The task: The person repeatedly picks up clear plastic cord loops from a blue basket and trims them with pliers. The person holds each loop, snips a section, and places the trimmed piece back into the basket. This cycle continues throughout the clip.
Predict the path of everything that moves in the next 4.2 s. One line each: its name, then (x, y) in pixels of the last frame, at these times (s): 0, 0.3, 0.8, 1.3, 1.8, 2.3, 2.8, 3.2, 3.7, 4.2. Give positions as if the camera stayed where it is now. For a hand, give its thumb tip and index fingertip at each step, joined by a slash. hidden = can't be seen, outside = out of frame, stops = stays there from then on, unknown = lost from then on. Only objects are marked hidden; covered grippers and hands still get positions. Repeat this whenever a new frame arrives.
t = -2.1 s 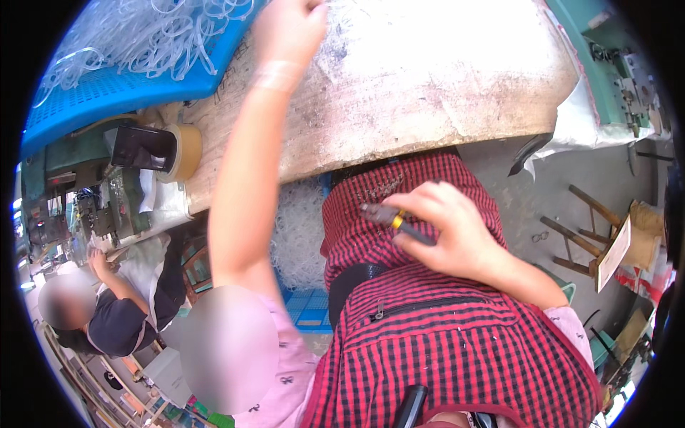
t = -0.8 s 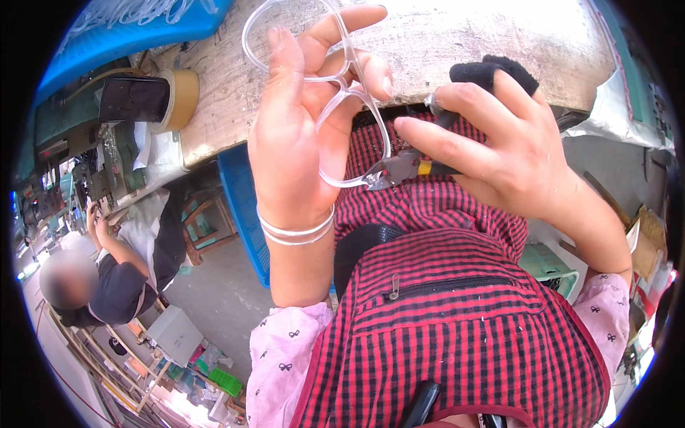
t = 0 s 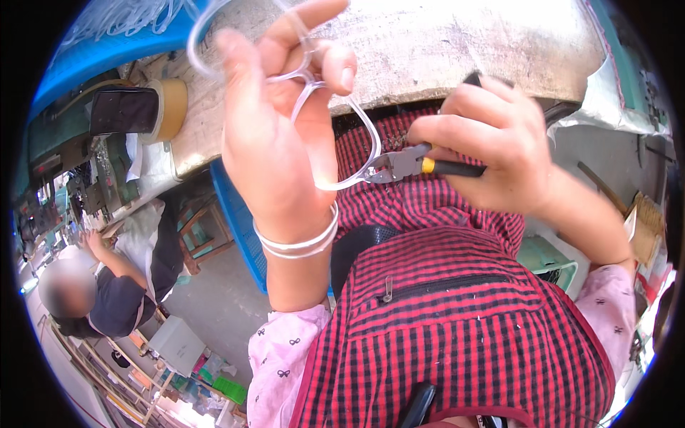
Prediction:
black and yellow cutting pliers: (425, 165) (418, 159) (392, 174) (424, 169) (442, 143) (415, 155) (411, 159) (419, 162) (421, 154) (426, 150)
clear plastic eyeglass frame: (308, 81) (263, 90) (244, 153) hidden hidden hidden hidden hidden hidden hidden
clear plastic eyeglass frame: hidden hidden hidden hidden outside (302, 81) (327, 89) (310, 85) (276, 75) (270, 82)
left hand: (192, 54)/(332, 11) (146, 107)/(249, 9) (205, 146)/(241, 77) outside outside (230, 44)/(318, 16) (250, 43)/(346, 32) (221, 49)/(322, 21) (163, 76)/(265, 13) (159, 84)/(256, 13)
right hand: (441, 161)/(422, 134) (435, 164)/(408, 120) (395, 201)/(382, 155) (419, 200)/(413, 154) (432, 174)/(418, 144) (438, 157)/(394, 118) (434, 137)/(377, 122) (446, 144)/(411, 124) (448, 145)/(399, 109) (437, 154)/(401, 113)

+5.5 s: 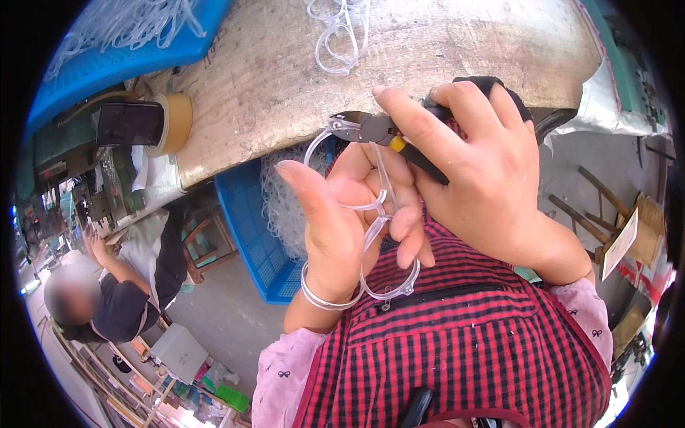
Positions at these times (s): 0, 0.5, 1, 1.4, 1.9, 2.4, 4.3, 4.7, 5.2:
black and yellow cutting pliers: (397, 138) (401, 151) (428, 150) (455, 154) (413, 176) (410, 180) (485, 125) (459, 154) (445, 125)
clear plastic eyeglass frame: (348, 9) (348, 9) (348, 9) (251, 70) (333, 97) (297, 99) (308, 250) hidden hidden
clear plastic eyeglass frame: (336, 28) (336, 28) (336, 28) (336, 28) (336, 28) (336, 28) (336, 28) (338, 21) (341, 12)
left hand: (244, 173)/(401, 175) (286, 172)/(398, 191) (316, 49)/(325, 36) (185, 71)/(253, 4) (226, 86)/(334, 34) (173, 106)/(279, 22) (284, 227)/(298, 199) (347, 7)/(359, 4) (322, 6)/outside
right hand: (422, 152)/(388, 98) (417, 162)/(395, 127) (429, 204)/(405, 146) (453, 171)/(434, 125) (454, 155)/(391, 138) (442, 169)/(410, 146) (466, 156)/(443, 99) (443, 188)/(423, 143) (431, 158)/(422, 118)

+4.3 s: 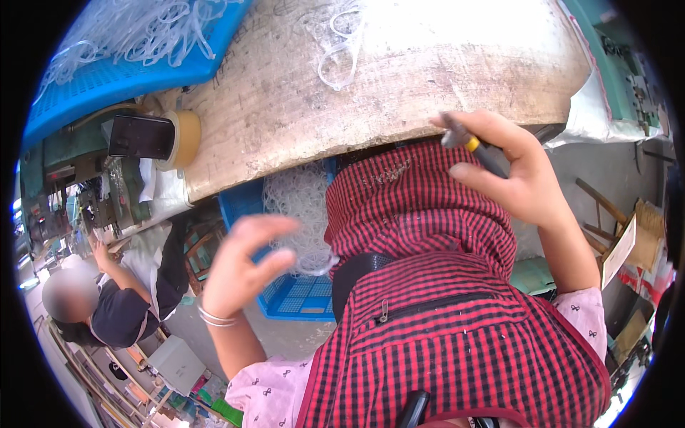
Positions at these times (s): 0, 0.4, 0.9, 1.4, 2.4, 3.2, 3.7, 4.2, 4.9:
black and yellow cutting pliers: (471, 143) (449, 171) (436, 146) (390, 205) (402, 199) (404, 114) (401, 129) hidden outside
clear plastic eyeglass frame: (344, 44) (342, 43) (339, 42) (315, 139) (269, 145) (377, 187) (367, 193) hidden hidden
left hand: (288, 241)/(301, 216) (345, 37)/(356, 34) (322, 36)/(335, 24) (272, 124)/(315, 97) (192, 149)/(239, 80) (341, 143)/(362, 100) (346, 165)/(360, 136) (359, 3)/outside outside
right hand: (454, 173)/(432, 122) (434, 203)/(416, 163) (424, 176)/(415, 140) (420, 194)/(369, 167) (413, 201)/(389, 170) (434, 124)/(387, 77) (424, 124)/(408, 97) unknown

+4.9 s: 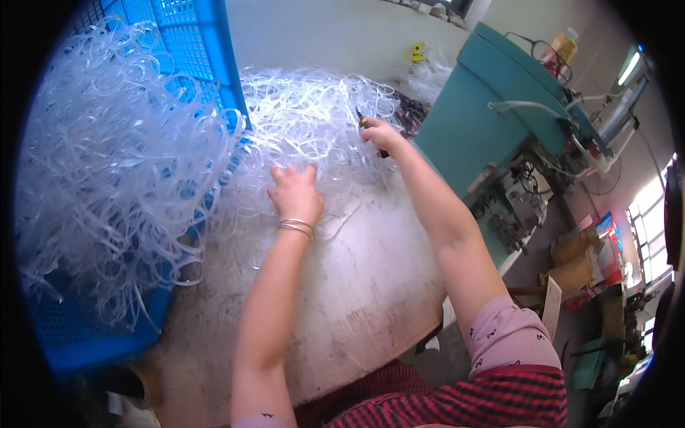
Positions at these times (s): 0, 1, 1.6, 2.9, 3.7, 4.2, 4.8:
black and yellow cutting pliers: (366, 125) (330, 188) (413, 329) (393, 386) outside outside (362, 408)
pile of clear eyeglass frames: (316, 134) (266, 305) (264, 319) stops
clear plastic eyeglass frame: hidden hidden hidden (316, 380) (285, 422) outside outside
left hand: (314, 193)/(308, 172) (308, 356)/(313, 348) (290, 272)/(266, 257) (296, 357)/(327, 327) (222, 427)/(249, 381) outside/(206, 404) outside/(252, 396)
right hand: (360, 137)/(356, 127) (334, 201)/(335, 189) (411, 337)/(388, 338) (386, 416)/(364, 389) (351, 419)/outside outside/(328, 423) (354, 421)/(332, 407)

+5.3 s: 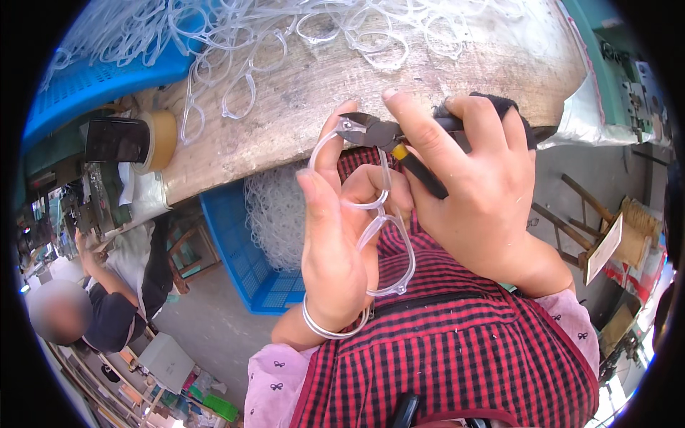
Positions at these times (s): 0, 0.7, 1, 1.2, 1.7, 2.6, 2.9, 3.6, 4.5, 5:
black and yellow cutting pliers: (401, 144) (450, 172) (436, 170) (435, 183) (410, 200) (399, 194) (385, 189) (423, 138) (415, 175) (438, 42)
clear plastic eyeglass frame: (381, 211) (328, 238) hidden hidden hidden hidden hidden hidden hidden hidden
clear plastic eyeglass frame: hidden hidden hidden hidden (306, 115) (259, 127) (247, 149) (395, 209) hidden hidden
clear plastic eyeglass frame: (250, 71) (250, 71) (250, 71) (250, 71) (250, 71) (250, 71) (250, 71) (250, 71) (250, 71) (307, 87)
left hand: (280, 172)/(351, 112) (310, 234)/(336, 212) (360, 76)/(369, 52) (433, 11)/(443, 8) (184, 105)/(330, 34) (132, 199)/(228, 57) (150, 236)/(210, 78) (298, 159)/(380, 109) (232, 98)/(222, 94) (250, 132)/(237, 95)
right hand: (422, 162)/(394, 100) (444, 192)/(426, 154) (427, 206)/(410, 161) (429, 226)/(416, 178) (434, 202)/(391, 162) (420, 199)/(386, 165) (404, 206)/(379, 173) (444, 157)/(413, 94) (423, 191)/(406, 151) (401, 81)/(389, 61)

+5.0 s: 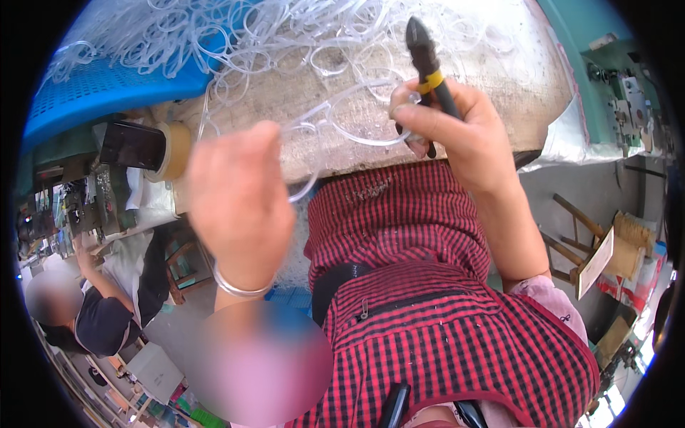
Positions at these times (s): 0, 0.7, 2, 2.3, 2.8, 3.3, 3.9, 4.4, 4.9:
black and yellow cutting pliers: (430, 82) (395, 220) (390, 201) (390, 211) (397, 168) (397, 190) (425, 199) (454, 163) (428, 202)
clear plastic eyeglass frame: (319, 120) (319, 145) (275, 152) (279, 157) (378, 227) (347, 249) hidden hidden hidden
clear plastic eyeglass frame: hidden hidden hidden hidden hidden hidden hidden (392, 91) (291, 148)
left hand: (271, 157)/(262, 124) (223, 121)/(320, 99) (160, 191)/(246, 92) (187, 204)/(245, 108) (280, 180)/(358, 134) (315, 212)/(355, 193) (431, 30)/(427, 34) (407, 60)/(376, 55) (252, 116)/(311, 75)
right hand: (398, 117)/(388, 98) (415, 214)/(377, 191) (401, 207)/(373, 171) (388, 219)/(375, 183) (412, 184)/(390, 138) (407, 190)/(391, 163) (412, 237)/(401, 197) (443, 193)/(429, 164) (429, 214)/(414, 173)

